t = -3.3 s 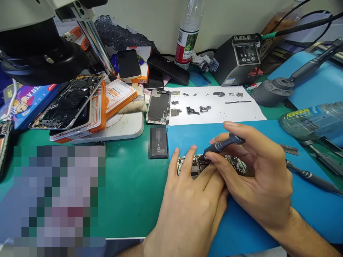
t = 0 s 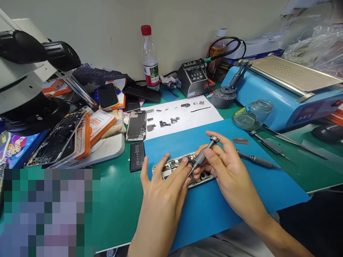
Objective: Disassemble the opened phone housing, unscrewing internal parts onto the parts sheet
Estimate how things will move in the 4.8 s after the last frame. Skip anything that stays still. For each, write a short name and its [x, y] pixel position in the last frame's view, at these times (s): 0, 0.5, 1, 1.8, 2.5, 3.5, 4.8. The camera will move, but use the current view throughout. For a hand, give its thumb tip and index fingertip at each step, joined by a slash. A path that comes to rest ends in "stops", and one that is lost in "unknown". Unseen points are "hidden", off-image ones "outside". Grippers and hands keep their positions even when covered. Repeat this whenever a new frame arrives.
grey precision screwdriver: [202, 157] [202, 157] [233, 139] [209, 151] [207, 156] [209, 156] [218, 141]
left hand: [179, 177]/[193, 164] [180, 178]/[193, 166] [189, 178]/[195, 166] [188, 179]/[194, 166] [186, 178]/[194, 165] [192, 187]/[205, 173] [190, 184]/[206, 171]
right hand: [208, 145]/[205, 132] [206, 145]/[204, 131] [224, 143]/[241, 115] [205, 158]/[213, 132] [211, 155]/[207, 140] [211, 151]/[205, 139] [217, 134]/[219, 118]

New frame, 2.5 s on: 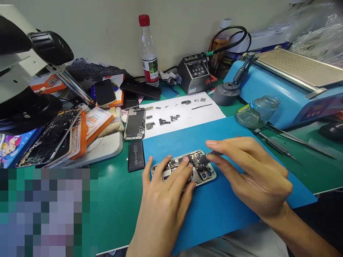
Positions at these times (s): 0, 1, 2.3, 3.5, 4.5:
grey precision screwdriver: [209, 157] [211, 156] [220, 140] [207, 160] [208, 159]
left hand: [186, 179]/[195, 166] [192, 188]/[206, 174] [190, 185]/[207, 171] [187, 185]/[203, 171] [186, 186]/[203, 170]
right hand: [213, 155]/[210, 140] [213, 151]/[208, 139] [221, 133]/[222, 116] [205, 155]/[206, 134] [207, 154]/[207, 133]

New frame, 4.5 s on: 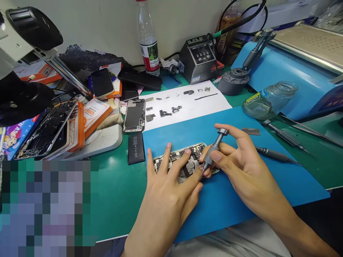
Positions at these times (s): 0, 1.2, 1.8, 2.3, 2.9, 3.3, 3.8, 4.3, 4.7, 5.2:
grey precision screwdriver: [212, 151] [238, 130] [214, 130] [214, 134] [206, 132] [209, 133] [303, 120] [305, 144] hidden hidden
grey precision screwdriver: [274, 155] [274, 155] [274, 155] [274, 155] [274, 155] [274, 155] [274, 155] [274, 155] [274, 153] [231, 100]
left hand: [187, 179]/[206, 164] [191, 178]/[206, 166] [197, 179]/[205, 166] [191, 178]/[205, 165] [187, 177]/[205, 164] [195, 179]/[206, 166] [196, 179]/[209, 167] [189, 177]/[203, 172] [189, 180]/[204, 173] [186, 181]/[203, 172]
right hand: [211, 147]/[212, 124] [224, 137]/[244, 106] [205, 138]/[213, 108] [217, 137]/[215, 114] [208, 138]/[212, 113] [213, 137]/[212, 116] [310, 119]/outside [293, 147]/[285, 133] [271, 154]/[263, 143] [230, 94]/[224, 90]

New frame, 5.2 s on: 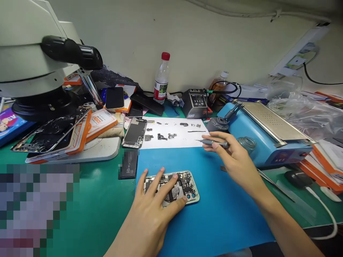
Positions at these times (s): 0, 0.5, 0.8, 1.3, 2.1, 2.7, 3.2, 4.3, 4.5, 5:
opened phone housing: [171, 189] [170, 189] [168, 189] [168, 189] [167, 188] [168, 188] [168, 188] [170, 193] [170, 194] [171, 196]
grey precision screwdriver: [212, 143] [215, 146] [199, 185] [196, 187] [195, 186] [195, 185] [197, 185] [201, 178] [200, 177] [202, 181]
left hand: [168, 205]/[184, 198] [174, 204]/[188, 198] [179, 206]/[187, 199] [176, 206]/[185, 199] [175, 204]/[185, 199] [178, 206]/[185, 199] [174, 204]/[185, 199] [174, 209]/[188, 205] [174, 210]/[187, 206] [176, 207]/[184, 205]
right hand: [212, 139]/[209, 133] [214, 141]/[215, 133] [204, 175]/[203, 159] [197, 181]/[198, 161] [193, 182]/[196, 161] [194, 181]/[198, 161] [200, 181]/[202, 160] [200, 184]/[211, 158] [200, 184]/[206, 157] unknown

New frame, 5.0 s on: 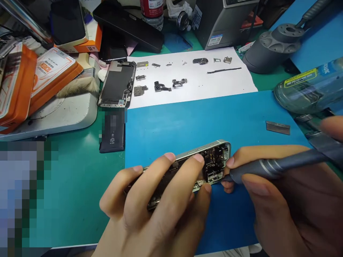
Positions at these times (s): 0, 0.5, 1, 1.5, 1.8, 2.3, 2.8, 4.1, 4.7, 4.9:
grey precision screwdriver: [272, 164] [265, 168] [262, 164] [266, 157] [261, 162] [262, 162] [250, 165] [239, 155] [229, 150] [226, 150]
left hand: [191, 190]/[205, 188] [194, 193]/[203, 187] [196, 193]/[202, 189] [196, 192]/[203, 187] [195, 193]/[203, 188] [198, 190]/[205, 190] [198, 191]/[205, 188] [197, 186]/[207, 188] [185, 192]/[209, 188] [187, 194]/[210, 187]

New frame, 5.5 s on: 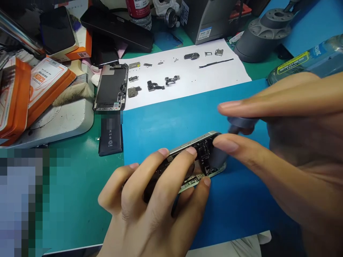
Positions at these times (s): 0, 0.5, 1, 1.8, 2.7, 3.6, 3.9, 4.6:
opened phone housing: [178, 167] [180, 170] [186, 165] [183, 158] [178, 163] stops
grey precision screwdriver: [229, 138] [229, 147] [297, 128] [236, 64] [235, 156] [234, 153] stops
left hand: [187, 179]/[206, 179] [190, 181]/[211, 180] [181, 186]/[212, 179] [202, 175]/[217, 167] [204, 194]/[214, 170] [197, 185]/[208, 171] [196, 186]/[207, 172] [196, 189]/[207, 173]
right hand: [215, 127]/[211, 108] [221, 126]/[219, 115] [297, 113]/[312, 77] [231, 64]/[221, 75] [241, 150]/[235, 109] [233, 151]/[233, 108] [236, 145]/[234, 108] [234, 152]/[235, 108]

